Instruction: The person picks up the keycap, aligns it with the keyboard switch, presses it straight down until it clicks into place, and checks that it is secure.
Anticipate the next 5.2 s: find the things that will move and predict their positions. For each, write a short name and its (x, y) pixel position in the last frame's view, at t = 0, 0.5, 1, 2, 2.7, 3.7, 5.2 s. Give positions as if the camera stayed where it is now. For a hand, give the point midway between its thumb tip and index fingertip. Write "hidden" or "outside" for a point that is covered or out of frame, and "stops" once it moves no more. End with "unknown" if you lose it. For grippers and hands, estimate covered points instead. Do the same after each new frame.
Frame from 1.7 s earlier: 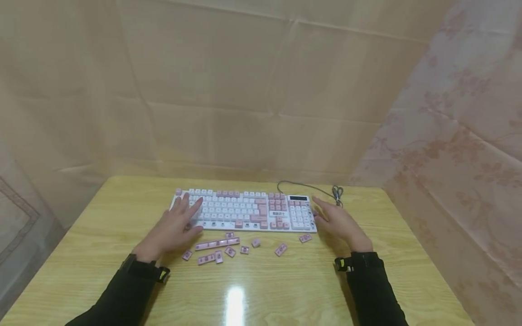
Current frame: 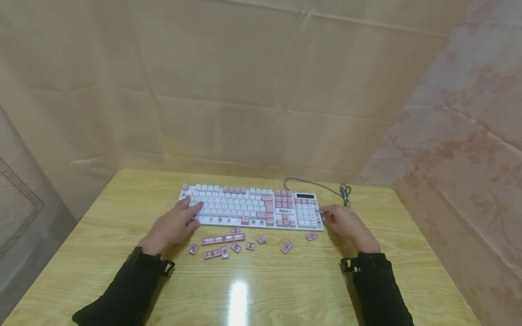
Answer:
small pink keycap: (323, 217) (324, 219) (325, 219) (325, 219) (325, 217) (324, 214) (317, 202)
right hand: (321, 216) (324, 219) (324, 220) (324, 220) (324, 219) (323, 216) (316, 204)

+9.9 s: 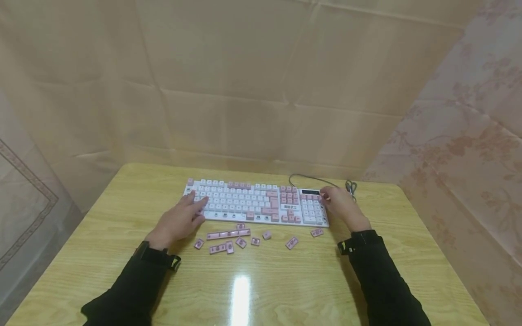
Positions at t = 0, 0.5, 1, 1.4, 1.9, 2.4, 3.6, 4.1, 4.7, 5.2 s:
right hand: (321, 197) (321, 201) (321, 208) (318, 213) (318, 213) (318, 213) (317, 215) (317, 214) (316, 213) (314, 225)

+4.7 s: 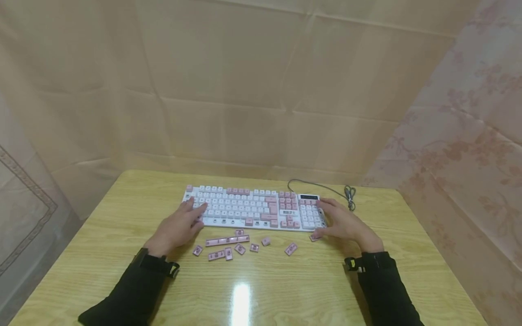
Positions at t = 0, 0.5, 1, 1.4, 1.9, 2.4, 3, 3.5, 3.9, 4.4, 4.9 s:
long pink keycap: (315, 238) (315, 238) (315, 237) (315, 236) (316, 236) (316, 236) (315, 236) (315, 231) (316, 226) (317, 217) (318, 212)
right hand: (315, 218) (313, 230) (314, 239) (314, 241) (314, 240) (315, 240) (314, 240) (313, 234) (314, 228) (315, 218) (316, 209)

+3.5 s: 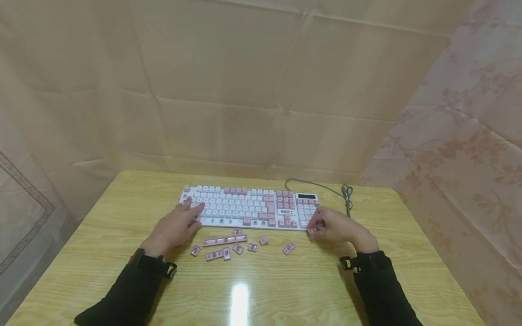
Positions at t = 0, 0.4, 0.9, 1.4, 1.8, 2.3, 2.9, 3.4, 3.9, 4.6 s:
long pink keycap: (312, 230) (313, 226) (315, 216) (316, 211) stops
right hand: (311, 233) (311, 227) (312, 217) (314, 208) (317, 207) (316, 207) (318, 212) (317, 212) (319, 207) (314, 210)

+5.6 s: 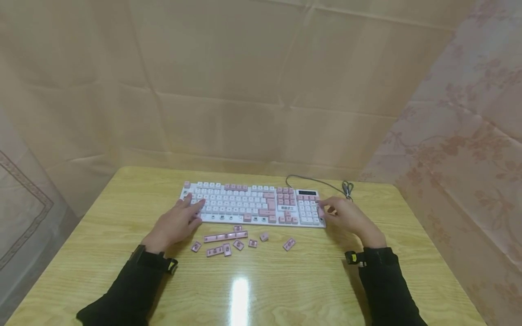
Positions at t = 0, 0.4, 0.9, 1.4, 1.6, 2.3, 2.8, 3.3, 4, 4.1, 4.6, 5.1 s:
right hand: (320, 210) (321, 215) (322, 217) (323, 218) (323, 217) (323, 219) (322, 221) (321, 221) (322, 220) (322, 218) (316, 213) (302, 224)

